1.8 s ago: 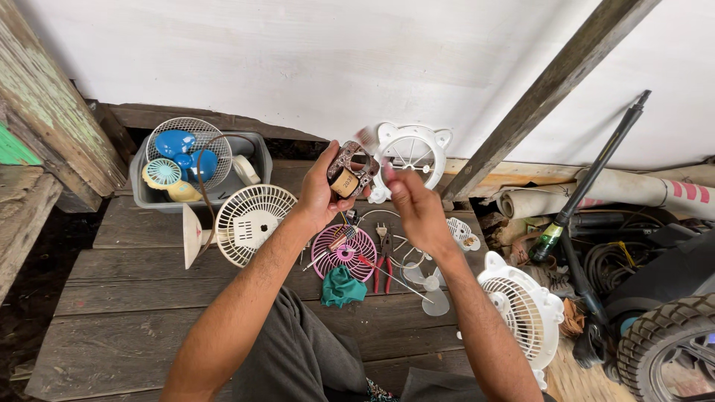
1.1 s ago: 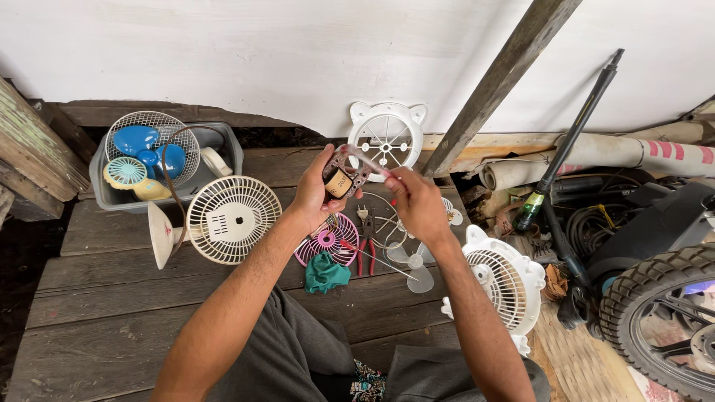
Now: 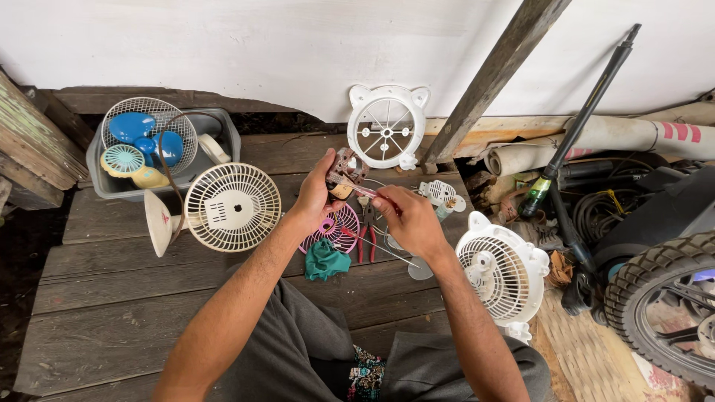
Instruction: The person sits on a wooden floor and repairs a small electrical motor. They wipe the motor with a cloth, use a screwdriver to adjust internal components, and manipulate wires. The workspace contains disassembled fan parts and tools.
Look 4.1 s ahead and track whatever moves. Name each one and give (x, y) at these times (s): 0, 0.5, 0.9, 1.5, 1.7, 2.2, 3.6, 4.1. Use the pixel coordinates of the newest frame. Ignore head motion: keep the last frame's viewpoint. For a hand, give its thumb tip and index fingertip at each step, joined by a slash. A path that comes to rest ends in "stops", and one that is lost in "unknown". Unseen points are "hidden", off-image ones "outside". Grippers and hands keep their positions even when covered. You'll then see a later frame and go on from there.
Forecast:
small motor stator with tan coil: (345, 176) (338, 177) (338, 185) (336, 176) (345, 178) (352, 177) (345, 198) (342, 200)
red and clear toothbrush: (368, 192) (379, 188) (381, 188) (383, 196) (370, 207) (372, 209) (365, 218) (359, 219)
left hand: (331, 148)/(352, 173) (329, 154)/(353, 167) (323, 159)/(357, 179) (317, 152)/(359, 167) (321, 156)/(357, 164) (334, 162)/(366, 167) (330, 179)/(358, 168) (329, 182)/(360, 173)
right hand: (378, 200)/(379, 193) (390, 203)/(387, 200) (392, 203)/(395, 198) (393, 216)/(391, 222) (376, 223)/(377, 230) (379, 225)/(378, 226) (384, 243)/(386, 233) (369, 242)/(373, 234)

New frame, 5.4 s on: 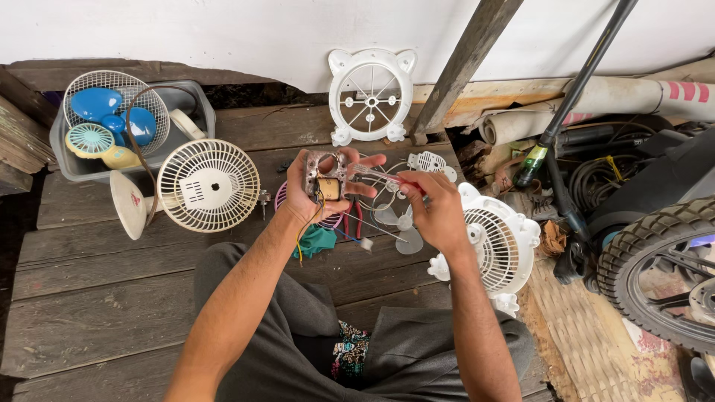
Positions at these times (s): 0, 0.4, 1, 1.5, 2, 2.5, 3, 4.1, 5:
small motor stator with tan coil: (325, 179) (328, 175) (340, 183) (343, 185) (346, 188) (350, 189) (351, 169) (355, 183) (357, 195)
red and clear toothbrush: (383, 176) (378, 187) (374, 180) (391, 170) (389, 187) (377, 190) (385, 197) (391, 189) (374, 205)
left hand: (310, 142)/(354, 161) (311, 143)/(349, 158) (333, 153)/(353, 158) (345, 169)/(360, 166) (338, 157)/(363, 171) (343, 169)/(365, 163) (332, 158)/(348, 143) (338, 167)/(348, 147) (328, 165)/(349, 150)
right hand: (401, 186)/(401, 177) (391, 199)/(389, 190) (384, 192)/(384, 183) (402, 182)/(401, 173) (401, 193)/(399, 184) (386, 204)/(387, 194) (395, 220)/(395, 219) (398, 211)/(400, 210) (384, 219)/(385, 214)

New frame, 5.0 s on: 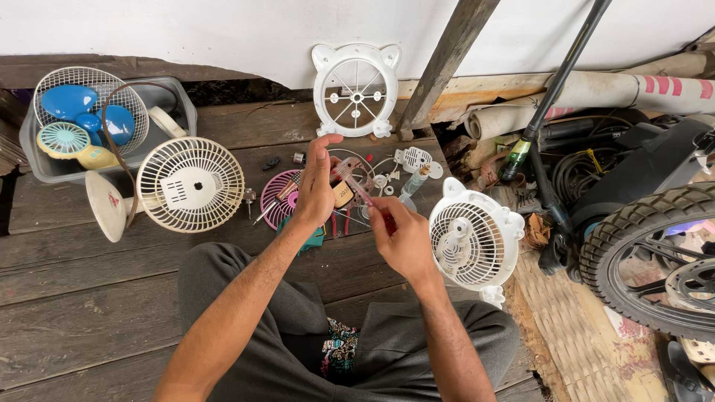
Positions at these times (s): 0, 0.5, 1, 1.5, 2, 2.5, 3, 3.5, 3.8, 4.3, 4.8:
small motor stator with tan coil: (346, 185) (351, 189) (361, 172) (358, 167) (353, 166) (351, 178) (351, 185) (347, 183) (343, 175) (352, 184) (347, 185)
red and clear toothbrush: (364, 195) (395, 172) (372, 197) (374, 207) (382, 208) (405, 193) (391, 183) (408, 181) (372, 209) (376, 198) (392, 202)
left hand: (316, 155)/(338, 141) (339, 157)/(345, 149) (346, 169)/(343, 158) (338, 164)/(337, 155) (336, 166)/(351, 158) (346, 163)/(364, 162) (338, 166)/(366, 174) (326, 160)/(368, 173) (318, 154)/(361, 162) (331, 162)/(367, 168) (328, 162)/(359, 170)
right hand: (374, 210)/(375, 204) (402, 192)/(406, 188) (378, 210)/(382, 206) (377, 217)/(382, 212) (391, 219)/(395, 211) (410, 218)/(407, 207) (399, 197)/(402, 191) (413, 196)/(415, 190) (383, 226)/(387, 219) (382, 214)/(384, 211) (399, 215)/(403, 213)

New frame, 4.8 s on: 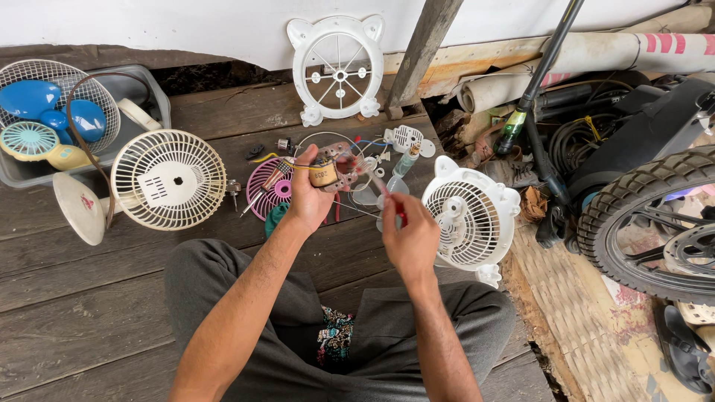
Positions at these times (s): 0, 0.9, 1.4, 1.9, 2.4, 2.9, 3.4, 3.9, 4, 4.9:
small motor stator with tan coil: (332, 170) (333, 171) (332, 173) (335, 170) (327, 170) (338, 180) (343, 184) (342, 186) (341, 182) (336, 179)
red and clear toothbrush: (380, 185) (362, 185) (367, 184) (373, 172) (390, 163) (386, 165) (368, 185) (367, 177) (369, 177) (370, 170)
left hand: (310, 146)/(344, 153) (331, 159)/(347, 164) (329, 160)/(347, 168) (318, 145)/(349, 158) (314, 148)/(344, 159) (354, 201)/(345, 164) (353, 209)/(350, 136) (342, 207)/(352, 139) (339, 198)/(348, 135) (339, 208)/(342, 136)
right hand: (388, 199)/(392, 195) (377, 195)/(373, 204) (378, 195)/(379, 191) (381, 187)/(385, 185) (395, 179)/(402, 179) (396, 177)/(399, 171) (384, 194)/(388, 190) (382, 183)/(385, 176) (379, 184)/(385, 180) (380, 181)/(386, 174)

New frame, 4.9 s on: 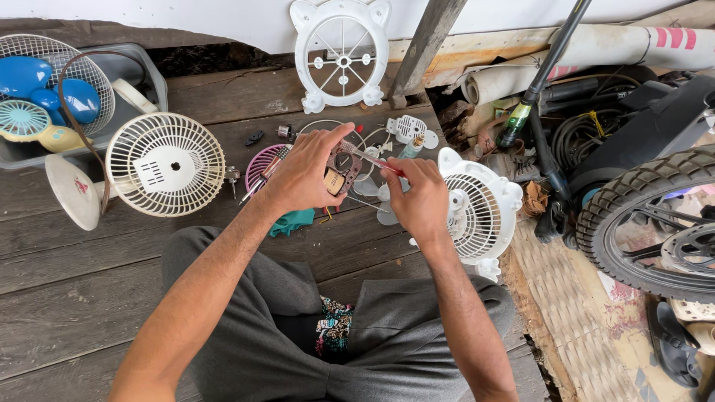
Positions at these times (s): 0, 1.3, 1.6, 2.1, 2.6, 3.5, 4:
small motor stator with tan coil: (341, 171) (252, 142) (249, 133) (255, 134) (237, 120) (208, 113) (219, 119)
red and clear toothbrush: (375, 162) (330, 160) (323, 143) (319, 134) (339, 125) stops
metal motor bracket with blue wire: (285, 132) (285, 132) (285, 132) (285, 132) (285, 132) (269, 102) (217, 97)
left hand: (342, 200)/(348, 126) (275, 158)/(230, 100) (271, 147)/(224, 98) (276, 148)/(238, 102) (259, 125)/(211, 95) (191, 111)/(206, 102) (193, 116)/(218, 104)
right hand: (385, 174)/(392, 167) (324, 163)/(327, 158) (313, 140)/(315, 135) (311, 127)/(310, 122) (290, 124)/(294, 114) (266, 113)/(266, 91) (224, 107)/(206, 85)

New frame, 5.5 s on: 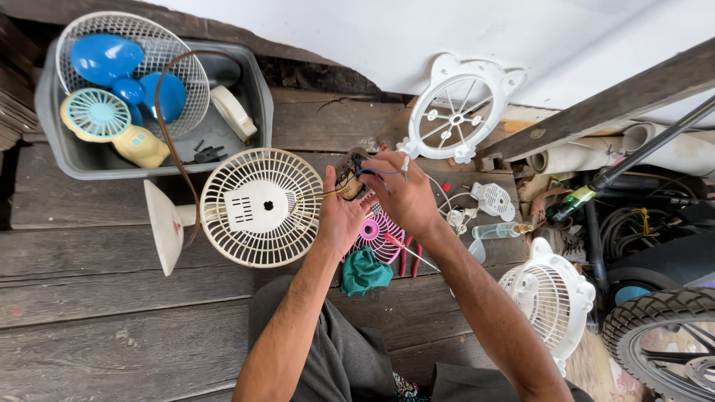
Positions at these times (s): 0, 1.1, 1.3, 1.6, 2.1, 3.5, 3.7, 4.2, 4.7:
small motor stator with tan coil: (350, 181) (457, 199) (477, 199) (507, 199) (540, 163) (420, 79) (390, 73) (300, 59) (307, 107)
metal motor bracket with blue wire: (360, 162) (492, 178) (531, 195) (548, 184) (555, 143) (436, 65) (407, 53) (299, 44) (306, 97)
left hand: (329, 168)/(364, 164) (414, 196)/(478, 182) (470, 185)/(492, 186) (494, 170)/(537, 181) (551, 120)/(567, 162) (431, 114)/(451, 31) (407, 109)/(415, 21) (310, 74)/(296, 16) (319, 106)/(306, 84)
right hand: (364, 179)/(366, 162) (487, 208)/(520, 178) (516, 233)/(543, 164) (550, 232)/(551, 138) (554, 178)/(549, 112) (438, 83)/(424, 50) (415, 67)/(398, 41) (349, 79)/(346, 67) (351, 180)/(335, 168)

